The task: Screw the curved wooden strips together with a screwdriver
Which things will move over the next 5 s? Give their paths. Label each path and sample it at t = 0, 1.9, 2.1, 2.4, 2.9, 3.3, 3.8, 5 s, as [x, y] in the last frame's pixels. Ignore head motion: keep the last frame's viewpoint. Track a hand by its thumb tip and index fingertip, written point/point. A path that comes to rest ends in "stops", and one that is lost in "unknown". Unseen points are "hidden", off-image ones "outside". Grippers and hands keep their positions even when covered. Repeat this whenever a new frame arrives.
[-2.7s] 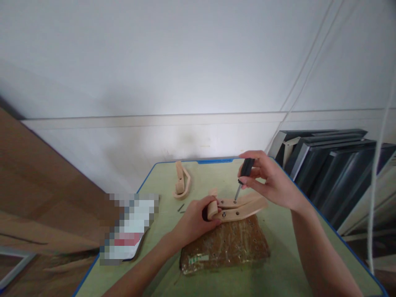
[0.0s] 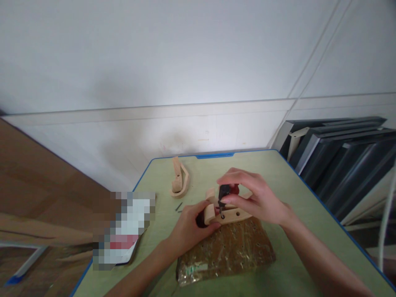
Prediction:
left hand: [218, 224]/[216, 214] [219, 223]/[216, 215] [219, 222]/[216, 213] [219, 222]/[217, 213] [219, 227]/[218, 213] [210, 229]/[220, 217] [210, 231]/[214, 220] [209, 232]/[217, 219]
right hand: [226, 204]/[219, 187] [227, 195]/[220, 184] [226, 197]/[222, 183] [225, 199]/[222, 188] [234, 196]/[225, 192] [228, 190]/[220, 183] [229, 187]/[220, 185] [224, 188]/[220, 179]

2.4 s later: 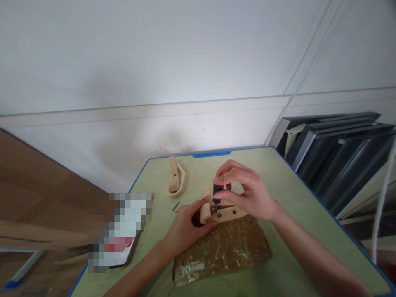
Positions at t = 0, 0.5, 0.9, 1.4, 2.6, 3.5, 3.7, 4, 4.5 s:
left hand: [214, 222]/[213, 212] [214, 226]/[214, 212] [205, 228]/[215, 216] [205, 231]/[210, 219] stops
right hand: [218, 198]/[215, 187] [227, 195]/[217, 192] [221, 189]/[212, 182] [222, 186]/[213, 184] [217, 187]/[213, 178] [224, 184]/[220, 178] [223, 186]/[218, 179] [219, 191]/[214, 184] [220, 195]/[216, 186]

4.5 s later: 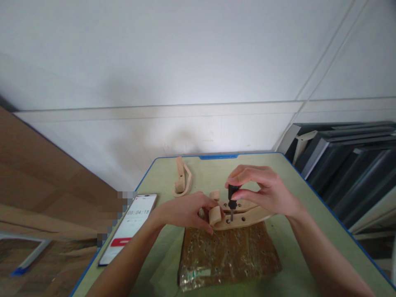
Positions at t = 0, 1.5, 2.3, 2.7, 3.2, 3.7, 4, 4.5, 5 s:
black-handled screwdriver: [233, 200] [246, 202] [244, 205] [244, 205] [241, 202] [241, 206] [243, 206] [242, 207] [242, 203]
right hand: [235, 199]/[232, 191] [241, 206]/[245, 197] [252, 210]/[240, 206] [248, 218]/[243, 207] [237, 208]/[223, 196] [239, 214]/[237, 213] [247, 219]/[235, 214] [245, 218]/[234, 210] [242, 223]/[239, 204]

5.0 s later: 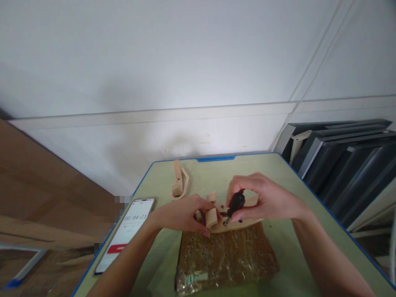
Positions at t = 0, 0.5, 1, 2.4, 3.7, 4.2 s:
right hand: [234, 225]/[232, 207] [236, 217]/[221, 211] [245, 211]/[223, 202] [238, 224]/[227, 211] [241, 231]/[242, 213] [235, 216]/[230, 208]

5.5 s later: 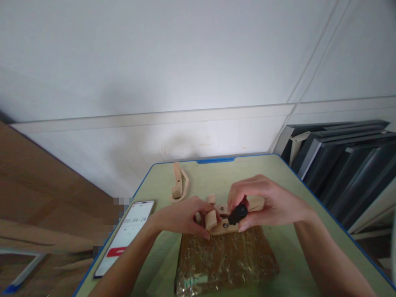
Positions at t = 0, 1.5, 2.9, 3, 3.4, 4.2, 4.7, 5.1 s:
black-handled screwdriver: [236, 215] [236, 207] [233, 208] [236, 209] [238, 208] [235, 213] [236, 212] [238, 207]
right hand: [241, 236]/[236, 217] [232, 219]/[232, 214] [236, 217]/[234, 207] [237, 221]/[237, 212] [233, 209]/[245, 206] [243, 217]/[225, 218] [246, 211]/[227, 211] [242, 214]/[240, 205]

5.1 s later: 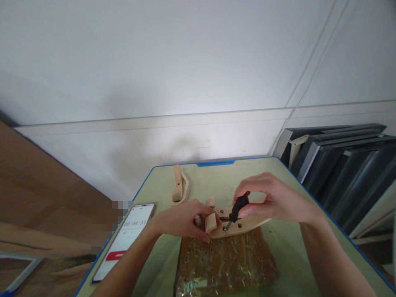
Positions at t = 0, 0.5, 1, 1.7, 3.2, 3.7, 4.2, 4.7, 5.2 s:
right hand: [240, 217]/[239, 207] [234, 202]/[251, 201] [243, 208]/[225, 205] [238, 202]/[240, 196] [244, 218]/[229, 214] [237, 211]/[240, 206] [236, 212]/[256, 210] [240, 220]/[232, 213] [251, 214]/[231, 208]

